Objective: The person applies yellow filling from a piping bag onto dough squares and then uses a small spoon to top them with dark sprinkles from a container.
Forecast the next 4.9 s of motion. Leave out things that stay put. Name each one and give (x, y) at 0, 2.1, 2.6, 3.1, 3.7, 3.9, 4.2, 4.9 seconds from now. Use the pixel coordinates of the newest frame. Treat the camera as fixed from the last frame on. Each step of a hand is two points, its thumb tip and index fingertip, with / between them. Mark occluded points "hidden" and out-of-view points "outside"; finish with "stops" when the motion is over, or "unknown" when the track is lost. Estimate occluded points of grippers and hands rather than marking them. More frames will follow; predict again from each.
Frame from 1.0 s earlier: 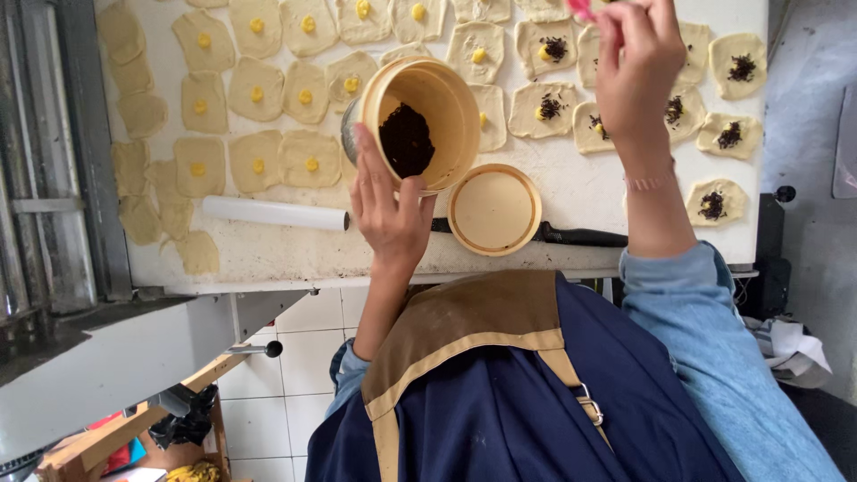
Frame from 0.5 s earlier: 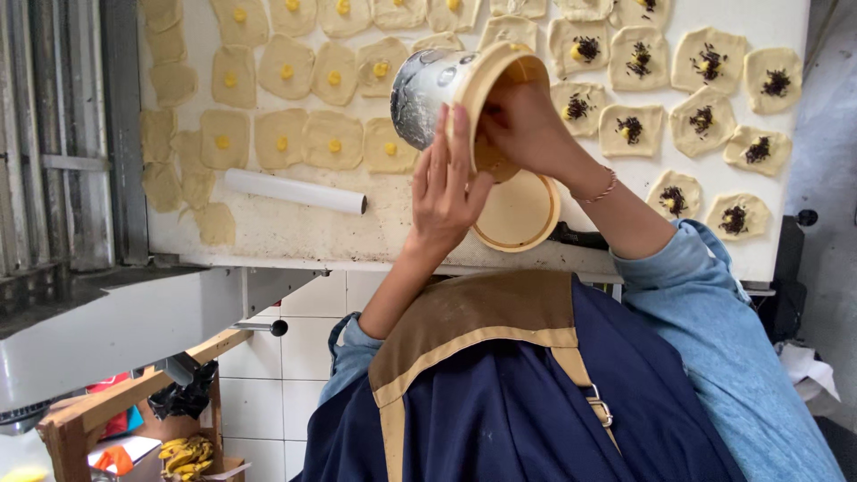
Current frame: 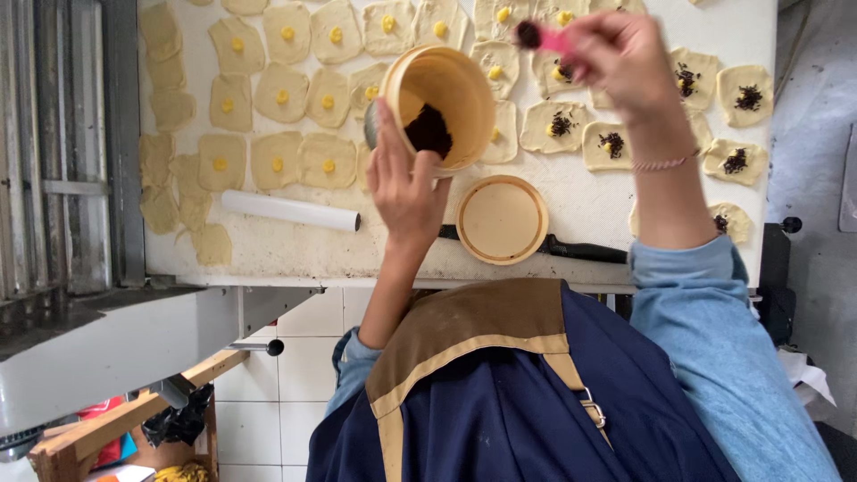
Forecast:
cream plastic tub of dark sprinkles: (433, 111) (376, 135) (374, 137) (372, 138) (378, 137) (378, 131) (380, 135) (356, 147)
small pink spoon: (546, 39) hidden hidden outside (419, 83) (416, 103) (412, 132) (514, 59)
left hand: (445, 151)/(431, 161) (406, 183)/(382, 192) (402, 184)/(379, 195) (398, 187)/(376, 196) (396, 182)/(383, 197) (397, 170)/(400, 199) (399, 173)/(397, 197) (380, 187)/(365, 202)

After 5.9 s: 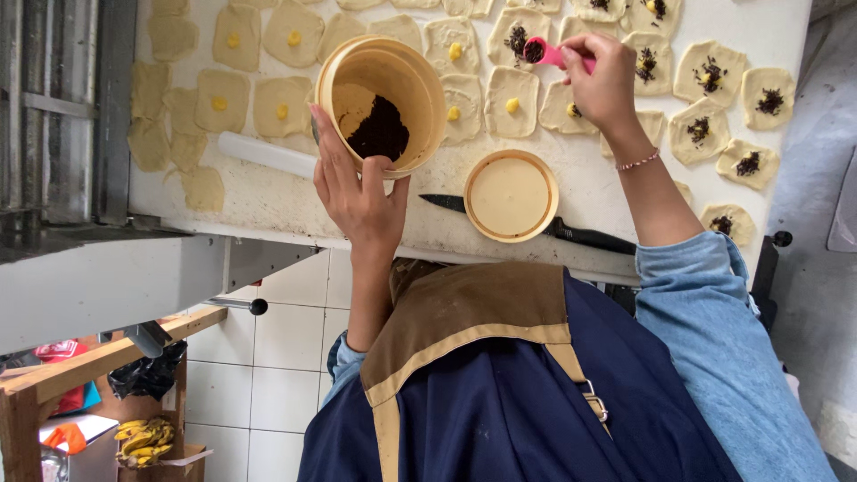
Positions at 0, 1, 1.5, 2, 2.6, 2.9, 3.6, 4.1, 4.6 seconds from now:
cream plastic tub of dark sprinkles: (380, 107) (382, 116) (350, 118) (341, 118) (373, 116) (399, 101) (350, 87) stops
small pink spoon: (550, 55) (555, 76) (479, 88) (488, 53) (452, 34) (472, 35) (504, 35) (498, 30) outside
left hand: (403, 157)/(386, 169) (402, 166)/(386, 181) (379, 167)/(359, 182) (372, 165)/(352, 184) (389, 157)/(378, 173) (418, 156)/(410, 187) (381, 136)/(360, 151) stops
right hand: (567, 49)/(561, 46) (569, 69)/(564, 70) (489, 80)/(488, 78) (501, 45)/(494, 46) (489, 41)/(476, 38) (421, 118)/(411, 107) (514, 26)/(507, 28) (511, 19)/(506, 20) outside

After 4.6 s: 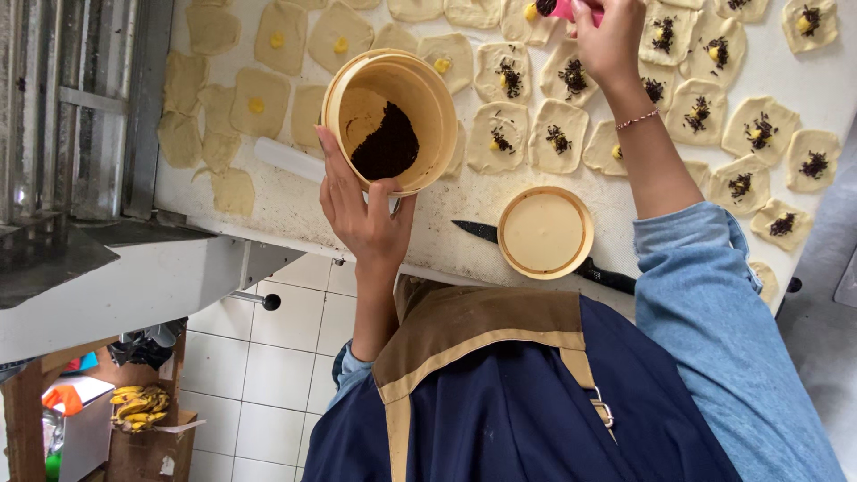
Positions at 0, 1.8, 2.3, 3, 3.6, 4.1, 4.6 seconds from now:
cream plastic tub of dark sprinkles: (390, 123) (395, 128) (387, 135) (383, 117) (375, 116) (373, 118) (367, 127)
small pink spoon: (562, 8) hidden hidden outside outside outside outside
left hand: (413, 172)/(391, 189) (421, 175)/(396, 191) (401, 186)/(398, 211) (407, 170)/(384, 182) (407, 167)/(381, 182) (405, 169)/(378, 185) (400, 176)/(376, 192)

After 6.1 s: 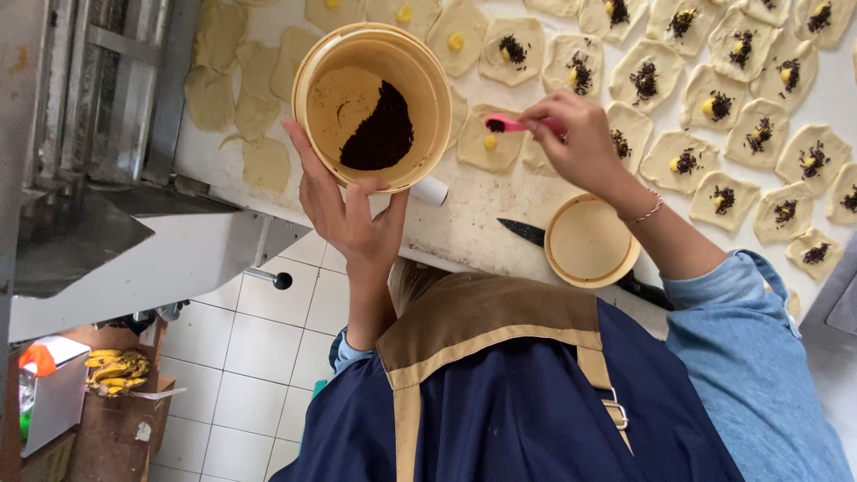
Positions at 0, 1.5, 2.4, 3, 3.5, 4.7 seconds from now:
cream plastic tub of dark sprinkles: (372, 107) (349, 101) (340, 104) (339, 109) (332, 108) (406, 80)
small pink spoon: (516, 125) (521, 144) (474, 108) (460, 113) (475, 83) (452, 83)
left hand: (411, 166)/(379, 184) (377, 151)/(365, 174) (375, 158)/(354, 181) (375, 159)/(353, 185) (376, 162)/(349, 182) (428, 139)/(415, 165)
right hand: (529, 123)/(524, 118) (535, 141)/(526, 134) (490, 103)/(478, 97) (482, 112)/(465, 104) (496, 80)/(482, 78) (429, 93)/(417, 78)

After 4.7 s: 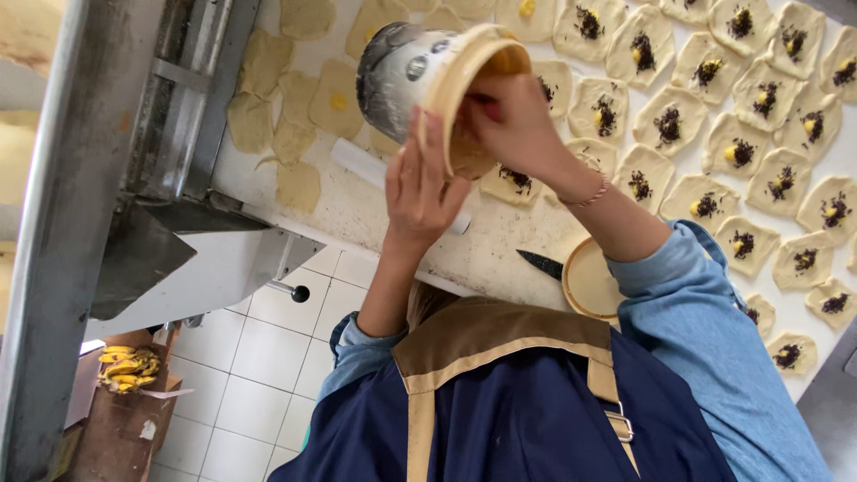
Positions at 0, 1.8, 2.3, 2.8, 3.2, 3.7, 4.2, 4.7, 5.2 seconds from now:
cream plastic tub of dark sprinkles: (439, 94) (437, 103) (436, 100) (424, 104) (444, 92) (360, 87) (335, 115) (312, 135) (313, 153)
small pink spoon: (482, 99) hidden hidden outside outside outside outside outside (476, 28)
left hand: (455, 150)/(441, 174) (455, 159)/(427, 168) (453, 160)/(425, 169) (446, 163)/(420, 174) (458, 152)/(448, 177) (400, 139)/(380, 160) (386, 167)/(350, 189) (368, 182)/(333, 206) (362, 196)/(334, 223)
right hand: (459, 107)/(449, 93) outside unknown

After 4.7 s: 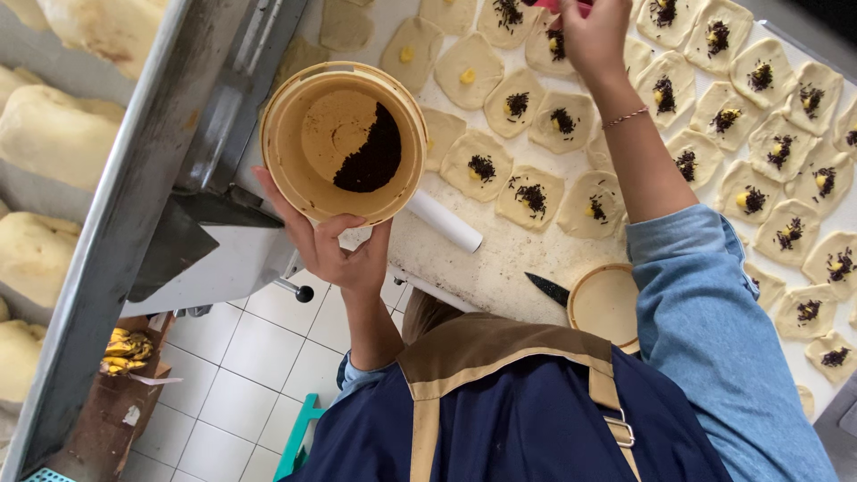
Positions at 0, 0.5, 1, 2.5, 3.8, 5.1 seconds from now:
cream plastic tub of dark sprinkles: (344, 143) (342, 160) (328, 177) (331, 202) (438, 239) (368, 129)
small pink spoon: (552, 4) (502, 61) (486, 75) (416, 81) (460, 45) outside
left hand: (391, 192)/(357, 213) (384, 206)/(355, 229) (377, 218)/(346, 240) (385, 228)/(360, 252) (451, 284)/(417, 289) (416, 179)/(394, 198)
right hand: outside (516, 52)/(504, 48) (503, 73)/(488, 71) (443, 75)/(426, 75) (481, 37)/(467, 40) outside/(517, 5)

